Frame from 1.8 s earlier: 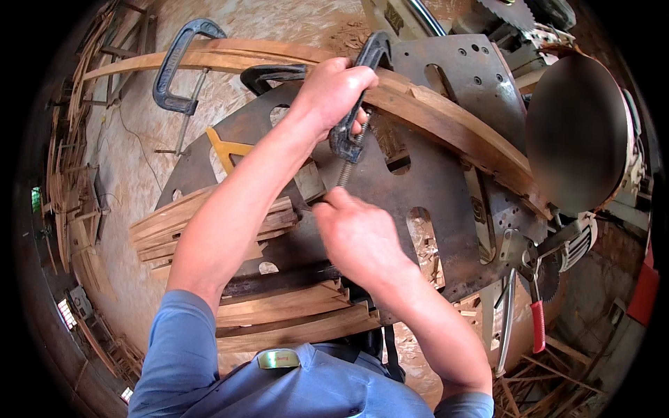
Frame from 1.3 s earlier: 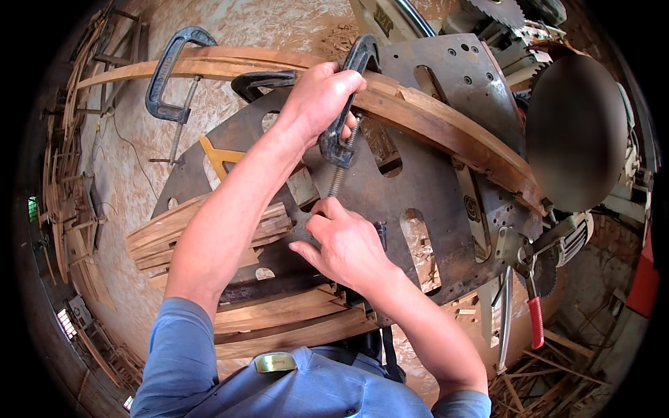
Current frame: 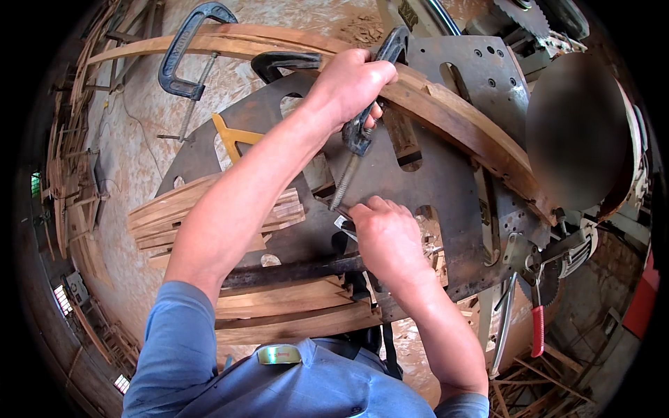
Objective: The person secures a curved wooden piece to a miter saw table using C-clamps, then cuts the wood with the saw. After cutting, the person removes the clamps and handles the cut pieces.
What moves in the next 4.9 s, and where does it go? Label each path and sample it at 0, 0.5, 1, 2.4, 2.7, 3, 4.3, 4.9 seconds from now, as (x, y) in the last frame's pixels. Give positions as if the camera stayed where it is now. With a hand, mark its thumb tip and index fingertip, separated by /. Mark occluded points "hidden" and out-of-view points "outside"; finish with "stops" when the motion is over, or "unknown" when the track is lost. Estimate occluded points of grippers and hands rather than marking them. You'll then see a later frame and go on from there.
right hand: (364, 225)/(360, 222) (312, 203)/(317, 194) (302, 205)/(310, 204) (316, 222)/(329, 219) (314, 223)/(327, 219) (325, 222)/(337, 221) (370, 223)/(365, 217) (377, 231)/(371, 228)

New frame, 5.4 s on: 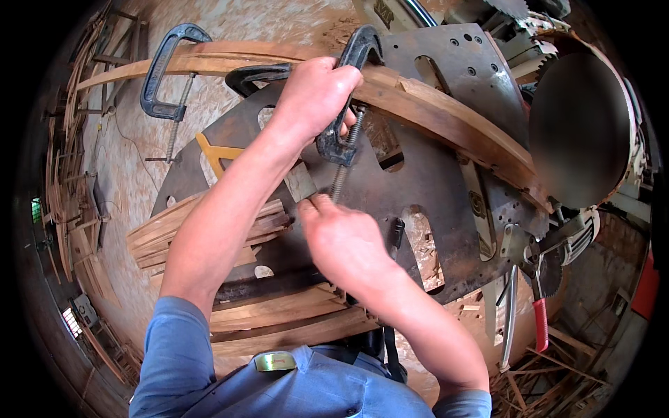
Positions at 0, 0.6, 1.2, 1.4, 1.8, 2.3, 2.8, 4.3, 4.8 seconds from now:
right hand: (318, 226)/(316, 215) (299, 225)/(300, 225) (304, 235)/(306, 230) (301, 235)/(304, 231) (297, 236)/(301, 233) (292, 236)/(304, 232) (296, 235)/(320, 234) (340, 219)/(345, 216) (344, 224)/(346, 220)

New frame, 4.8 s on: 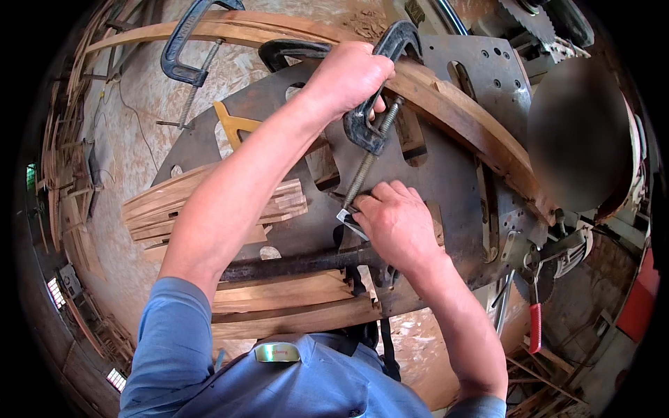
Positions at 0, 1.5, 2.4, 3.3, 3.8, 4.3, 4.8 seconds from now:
right hand: (363, 212)/(365, 208) (315, 206)/(322, 201) (328, 203)/(333, 198) (302, 217)/(327, 221) (302, 210)/(328, 210) (311, 193)/(333, 208) (330, 197)/(342, 207)

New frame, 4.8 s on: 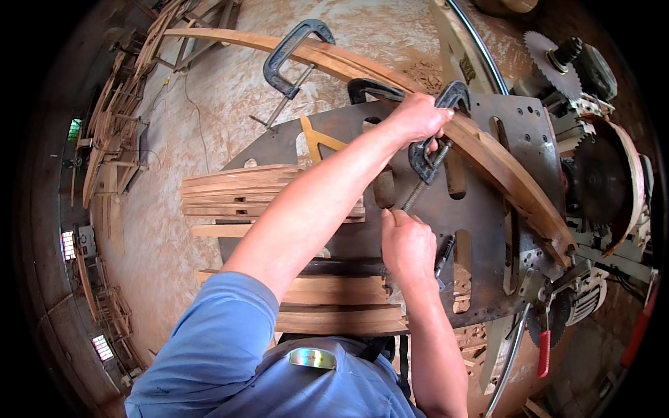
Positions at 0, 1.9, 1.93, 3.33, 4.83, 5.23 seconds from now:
dark blue C-clamp: (434, 127) (447, 110) stops
short curved wooden piece: (514, 167) (492, 159) (493, 159) (480, 144) (473, 141) (464, 144)
slotted metal sliding saw table: (437, 209) (437, 209) (437, 209) (454, 206) (479, 214) (479, 214)
left hand: (452, 114)/(442, 126) (520, 222)/(543, 191) (520, 222)/(544, 191) (508, 196)/(527, 165) (495, 197)/(516, 166) (491, 199)/(512, 165)
right hand: (387, 212)/(394, 223) (477, 331)/(473, 325) (477, 330)/(473, 324) (469, 283)/(465, 281) unknown

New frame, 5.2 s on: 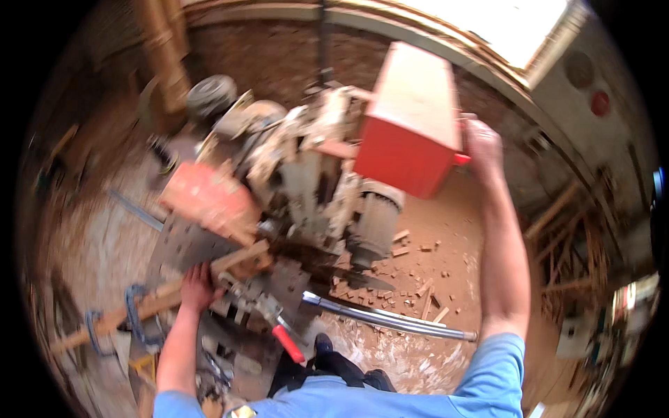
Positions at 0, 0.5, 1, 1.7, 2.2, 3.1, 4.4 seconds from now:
short curved wooden piece: (193, 277) (185, 269) (178, 262) (177, 258) (176, 256) (174, 256) (167, 248)
slotted metal sliding saw table: (214, 329) (214, 329) (214, 329) (214, 329) (197, 307) (195, 304) (186, 296)
left hand: (222, 291)/(206, 261) (218, 281)/(201, 254) (207, 275)/(193, 247) (205, 271)/(191, 243) (205, 269)/(191, 243) (202, 267)/(188, 242) (191, 260)/(181, 235)
right hand: (465, 119)/(460, 126) (497, 118)/(494, 113) (399, 314)/(392, 322) (291, 354)/(292, 353) (252, 342)/(267, 334) (248, 336)/(264, 331) (236, 329)/(252, 326)

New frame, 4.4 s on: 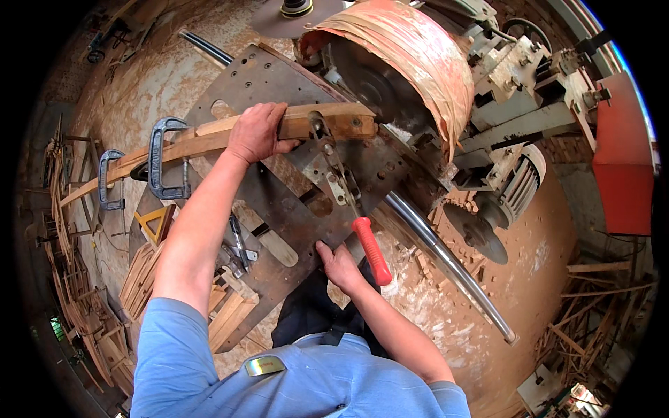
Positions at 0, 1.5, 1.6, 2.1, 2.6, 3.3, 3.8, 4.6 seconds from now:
short curved wooden piece: (257, 117) (207, 75) (205, 73) (200, 62) (205, 62) (155, 71) (118, 157) (176, 225)
slotted metal sliding saw table: (267, 188) (209, 125) (209, 123) (193, 98) (191, 93) (177, 94) (163, 120) (205, 173)
left hand: (288, 141)/(285, 104) (227, 90)/(225, 63) (226, 88)/(224, 61) (219, 65)/(216, 54) (213, 58)/(201, 67) (144, 89)/(134, 81) (112, 184)/(98, 182) (186, 281)/(184, 279)
right hand: (317, 242)/(331, 241) (245, 172)/(268, 168) (244, 170)/(268, 168) (229, 139)/(239, 144) (229, 136)/(241, 137) (231, 131)/(242, 136) (235, 133)/(242, 142) (307, 204)/(309, 209)

